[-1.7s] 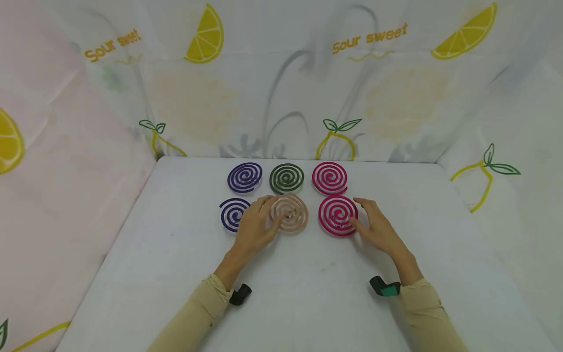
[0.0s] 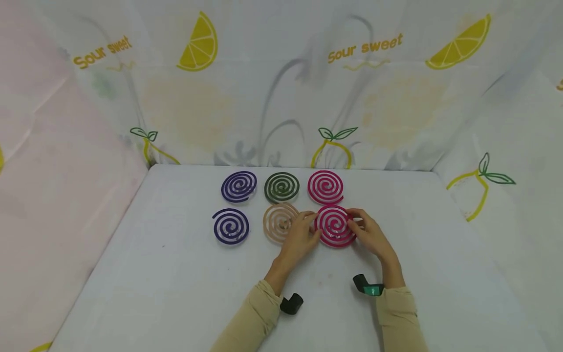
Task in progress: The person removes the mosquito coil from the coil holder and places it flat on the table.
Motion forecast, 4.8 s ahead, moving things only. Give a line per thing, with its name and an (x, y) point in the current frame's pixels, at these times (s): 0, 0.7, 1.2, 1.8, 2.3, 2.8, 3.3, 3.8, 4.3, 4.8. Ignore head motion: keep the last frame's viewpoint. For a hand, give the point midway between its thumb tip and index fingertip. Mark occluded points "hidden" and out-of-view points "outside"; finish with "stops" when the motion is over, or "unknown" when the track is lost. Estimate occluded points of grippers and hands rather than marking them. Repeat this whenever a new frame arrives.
pink mosquito coil: (334, 225) (334, 225) (337, 224) (343, 222) (349, 222) (350, 219) (351, 218) (354, 218) (360, 220) (361, 223)
left hand: (315, 221) (315, 222) (316, 221) (322, 220) (328, 220) (327, 214) (328, 213) (332, 213) (339, 216) (341, 221)
right hand: (342, 216) (344, 216) (345, 214) (352, 212) (359, 211) (362, 210) (363, 209) (367, 209) (373, 212) (374, 215)

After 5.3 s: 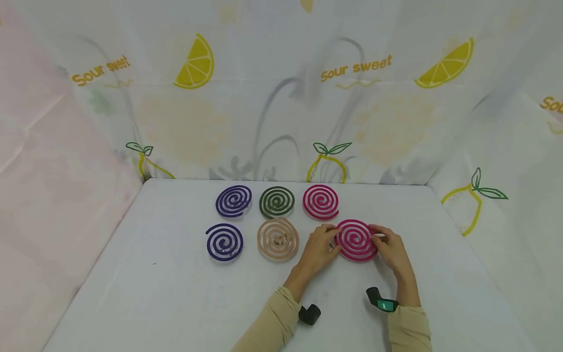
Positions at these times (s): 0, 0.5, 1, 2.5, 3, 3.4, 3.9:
left hand: (338, 239) (338, 242) (337, 245) (323, 217) (309, 201) (305, 193) (300, 186)
right hand: (368, 231) (367, 233) (366, 234) (359, 227) (348, 221) (345, 213) (344, 204)

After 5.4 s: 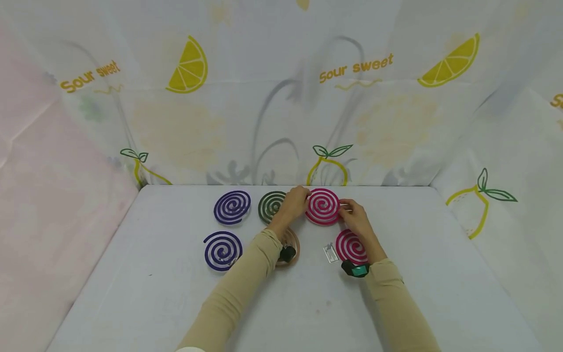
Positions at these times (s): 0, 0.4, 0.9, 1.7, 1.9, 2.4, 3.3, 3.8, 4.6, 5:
pink mosquito coil: (322, 205) (322, 205) (322, 205) (323, 205) (324, 204) (328, 206) (336, 214) (334, 221) (329, 241) (328, 247)
left hand: (305, 198) (304, 195) (305, 196) (305, 194) (306, 192) (308, 195) (316, 205) (314, 211) (309, 229) (307, 235)
right hand: (336, 205) (335, 204) (335, 203) (336, 202) (337, 202) (340, 203) (349, 209) (349, 216) (342, 232) (341, 233)

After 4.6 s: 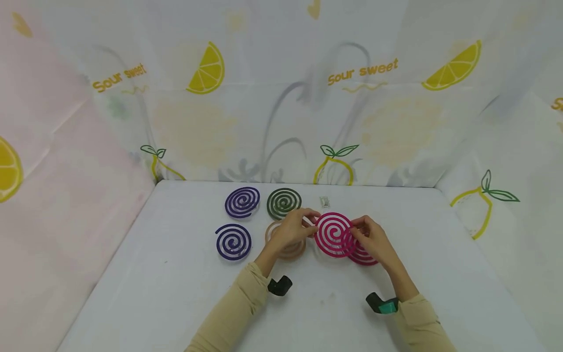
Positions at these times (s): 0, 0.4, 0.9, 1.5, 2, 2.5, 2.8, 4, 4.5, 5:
pink mosquito coil: (334, 235) (333, 239) (332, 252) (335, 265) (334, 275) (339, 280) (341, 280) stops
left hand: (315, 224) (313, 229) (311, 241) (314, 253) (312, 263) (316, 269) (318, 270) (321, 271) (321, 271) (316, 261)
right hand: (347, 228) (346, 229) (342, 243) (344, 256) (342, 265) (345, 267) (347, 268) (351, 269) (350, 266) (331, 254)

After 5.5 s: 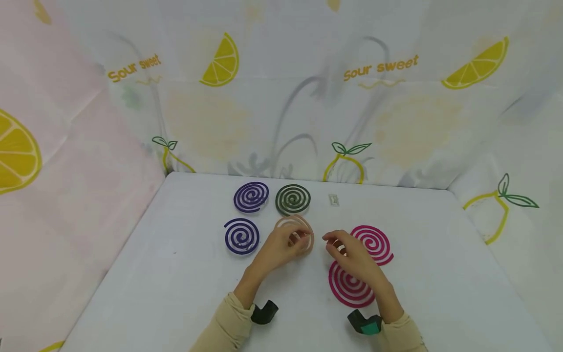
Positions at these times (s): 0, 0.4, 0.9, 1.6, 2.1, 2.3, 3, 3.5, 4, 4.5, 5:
left hand: (303, 238) (284, 225) (272, 222) stops
right hand: (321, 244) (309, 234) (307, 231) (309, 230) (307, 234) (307, 234) (306, 235) (306, 234) (306, 233) stops

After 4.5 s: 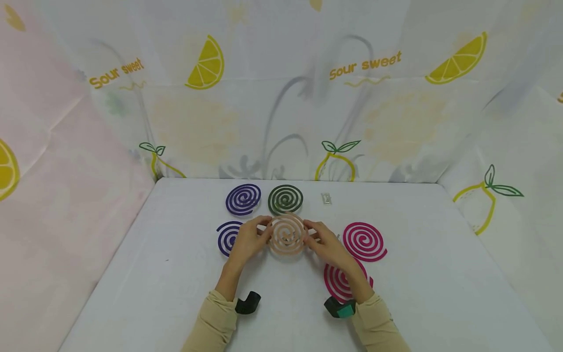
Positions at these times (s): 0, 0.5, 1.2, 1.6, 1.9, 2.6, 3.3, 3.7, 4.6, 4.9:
beige mosquito coil: (287, 234) (288, 234) (290, 237) (291, 240) (292, 245) (294, 249) (295, 258) (296, 264) (299, 270) (300, 271)
left hand: (268, 224) (267, 224) (270, 226) (272, 229) (274, 232) (276, 235) (278, 244) (279, 249) (280, 256) (281, 258)
right hand: (299, 231) (299, 229) (302, 230) (303, 232) (304, 235) (306, 237) (306, 244) (305, 249) (306, 252) (307, 253)

